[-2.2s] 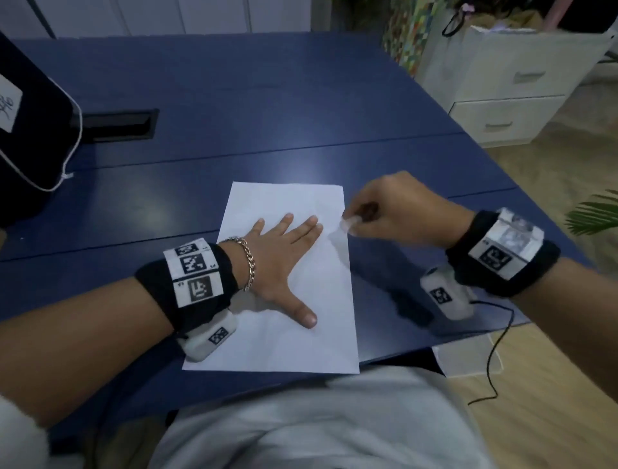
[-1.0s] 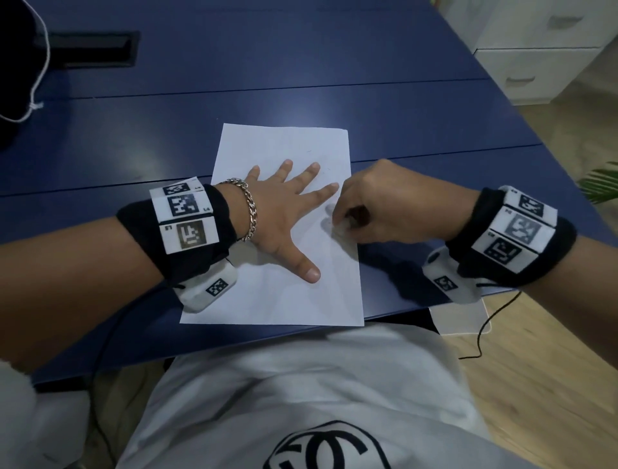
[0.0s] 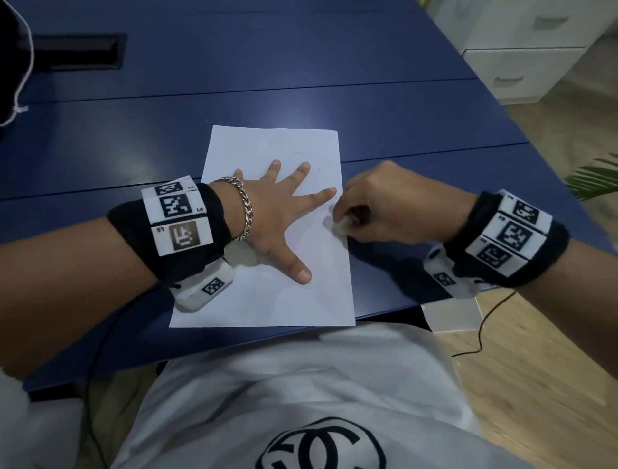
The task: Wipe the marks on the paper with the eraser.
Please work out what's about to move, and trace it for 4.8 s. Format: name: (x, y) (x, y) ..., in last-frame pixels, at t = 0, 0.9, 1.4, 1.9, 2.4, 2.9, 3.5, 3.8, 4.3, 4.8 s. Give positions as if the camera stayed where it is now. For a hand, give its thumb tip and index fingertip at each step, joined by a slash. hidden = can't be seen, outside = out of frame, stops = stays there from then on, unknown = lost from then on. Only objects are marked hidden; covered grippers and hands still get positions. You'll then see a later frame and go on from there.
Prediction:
white sheet of paper: (269, 219) (261, 237) (259, 238) (259, 237) (258, 244) (257, 243) (258, 243) (257, 244) (261, 240) (262, 238)
small white eraser: (341, 226) (340, 229) (340, 253) (327, 254) (333, 233) (319, 218) (331, 241) (343, 250) (344, 230) (310, 250)
left hand: (310, 285)/(333, 188) (313, 282)/(314, 184) (309, 297)/(321, 193) (310, 297)/(320, 192) (306, 293)/(307, 189) (307, 295)/(309, 187) (307, 294)/(308, 188) (305, 296)/(308, 188) (291, 281)/(303, 176) (294, 295)/(306, 187)
right hand: (349, 228)/(340, 229) (350, 229)/(341, 231) (349, 250)/(348, 255) (339, 255)/(345, 261) (340, 238)/(337, 238) (327, 225)/(327, 226) (334, 244)/(332, 243) (351, 251)/(343, 249) (351, 237)/(339, 228) (321, 250)/(318, 253)

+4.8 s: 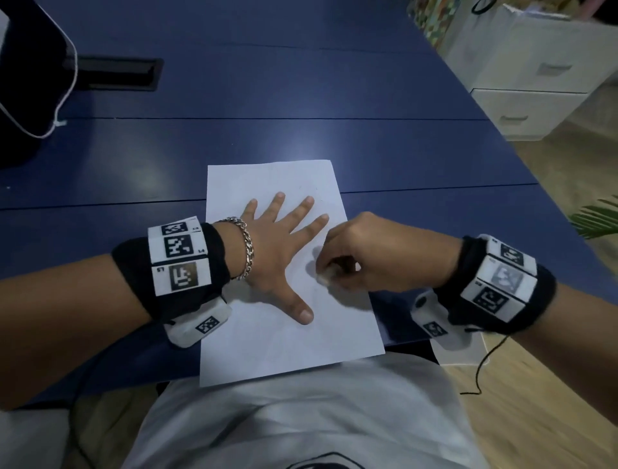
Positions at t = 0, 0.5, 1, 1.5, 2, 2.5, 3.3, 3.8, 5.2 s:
small white eraser: (326, 277) (337, 239) (348, 278) (371, 272) (384, 285) (361, 306) (325, 279) (341, 251) (331, 280)
left hand: (309, 320)/(324, 214) (309, 323)/(325, 213) (308, 325)/(328, 216) (306, 326)/(329, 211) (219, 287)/(254, 215) (245, 336)/(253, 227) (295, 324)/(327, 223) (297, 324)/(327, 221) (236, 339)/(227, 222)
right hand: (337, 277)/(334, 280) (344, 241)/(338, 242) (355, 281)/(351, 277) (374, 277)/(371, 272) (387, 301)/(381, 289) (367, 318)/(363, 312) (336, 284)/(340, 291) (353, 252)/(358, 258) (336, 281)/(328, 284)

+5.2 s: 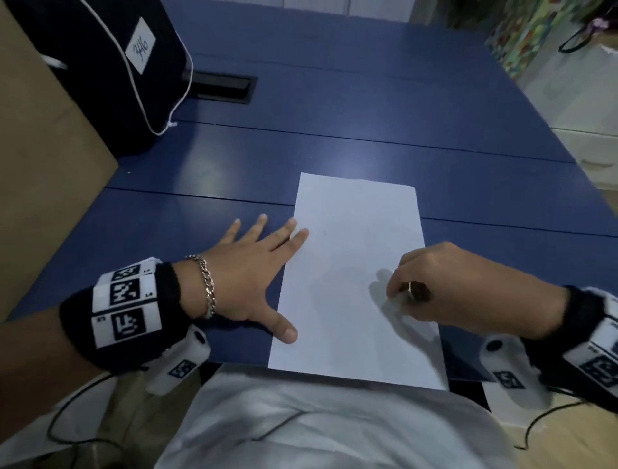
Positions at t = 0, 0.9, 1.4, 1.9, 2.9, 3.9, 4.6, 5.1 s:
white sheet of paper: (357, 271) (358, 270) (358, 271) (360, 274) (361, 272) (339, 268) (334, 264) (338, 268)
small white eraser: (398, 300) (318, 255) (310, 286) (318, 267) (424, 319) (413, 280) (388, 310) (434, 281)
left hand: (301, 338)/(303, 228) (301, 338)/(306, 226) (300, 336)/(303, 222) (302, 341)/(305, 223) (313, 264)/(341, 215) (366, 336)/(390, 243) (364, 346)/(390, 247) (352, 347)/(388, 244)
right hand: (403, 302)/(394, 304) (326, 260)/(328, 259) (320, 290)/(316, 284) (325, 276)/(328, 269) (429, 338)/(423, 331) (413, 285)/(404, 284) (401, 312)/(405, 322) (442, 283)/(438, 286)

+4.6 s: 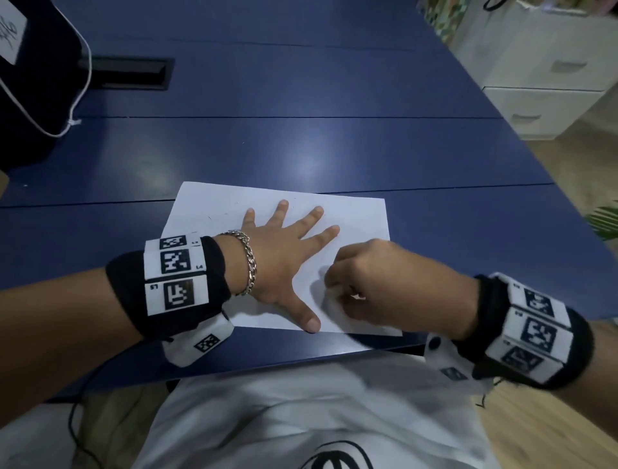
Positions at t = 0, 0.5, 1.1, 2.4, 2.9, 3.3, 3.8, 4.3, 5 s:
white sheet of paper: (277, 253) (281, 257) (275, 260) (287, 260) (290, 260) (289, 260) (293, 258) (294, 253) (296, 246)
small white eraser: (335, 292) (378, 255) (353, 252) (385, 284) (355, 248) (359, 263) (362, 268) (358, 291) (267, 283)
left hand: (316, 332)/(334, 226) (304, 336)/(331, 224) (313, 332)/(332, 228) (269, 333)/(313, 213) (305, 339)/(340, 228) (304, 343)/(340, 227) (295, 317)/(326, 201) (254, 341)/(252, 228) (250, 330)/(248, 214)
right hand: (347, 292)/(353, 301) (385, 256)/(382, 259) (361, 255)/(353, 254) (389, 284)/(389, 287) (364, 248)/(366, 256) (370, 266)/(368, 271) (369, 275)/(365, 274) (365, 293)/(362, 296) (281, 281)/(278, 284)

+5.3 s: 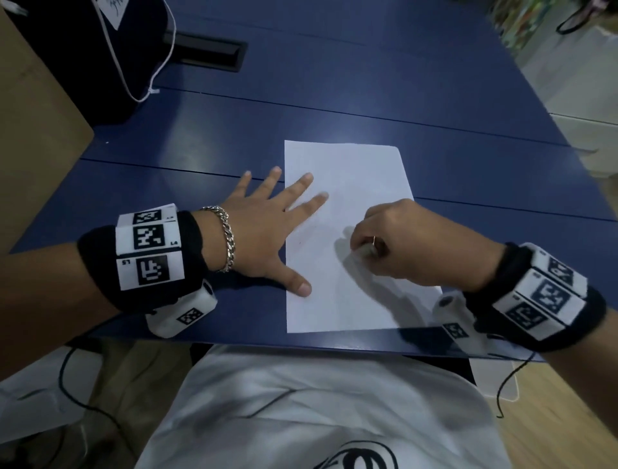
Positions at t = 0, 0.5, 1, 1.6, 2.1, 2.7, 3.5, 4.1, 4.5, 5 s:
white sheet of paper: (354, 229) (355, 223) (355, 224) (362, 218) (360, 217) (361, 218) (350, 222) stops
small white eraser: (363, 251) (341, 246) (329, 273) (337, 239) (323, 279) (342, 250) (382, 262) (367, 250) (357, 275) (387, 278)
left hand: (311, 295)/(321, 195) (312, 312)/(325, 210) (312, 313)/(325, 212) (309, 315)/(326, 214) (308, 317)/(326, 214) (310, 316)/(322, 207) (330, 312)/(365, 221) (328, 312)/(362, 211) stops
right hand: (371, 254)/(363, 260) (347, 246)/(349, 254) (340, 274)/(350, 283) (343, 242)/(343, 248) (336, 283)/(347, 290) (349, 250)/(352, 258) (387, 269)/(374, 264) (380, 255)/(383, 263) (371, 279)/(369, 286) (394, 279)/(388, 284)

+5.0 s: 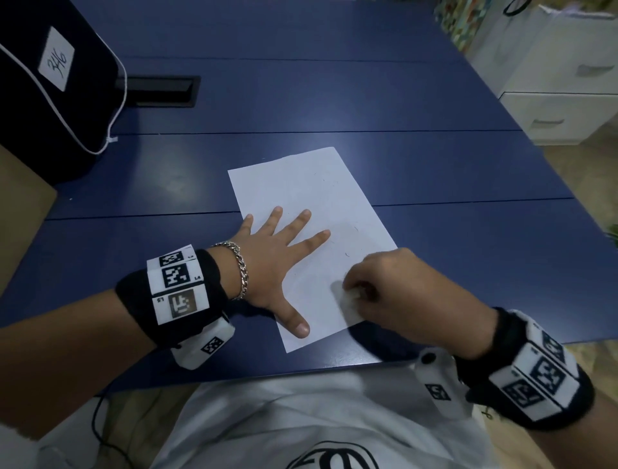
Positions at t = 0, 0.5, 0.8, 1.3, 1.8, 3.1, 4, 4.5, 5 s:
small white eraser: (353, 294) (372, 303) (342, 280) (330, 271) (336, 305) (352, 288) (379, 275) (364, 270) (351, 283)
left hand: (305, 335)/(326, 229) (289, 323)/(313, 223) (293, 336)/(332, 234) (295, 337)/(333, 233) (294, 336)/(333, 233) (306, 335)/(351, 235) (323, 303)/(363, 233) (320, 309)/(365, 234) (319, 311)/(366, 236)
right hand: (360, 293)/(355, 299) (373, 301)/(371, 301) (344, 279)/(341, 281) (343, 271)/(348, 281) (346, 305)/(349, 312) (364, 290)/(370, 298) (385, 271)/(377, 277) (375, 273)/(380, 281) (359, 279)/(367, 291)

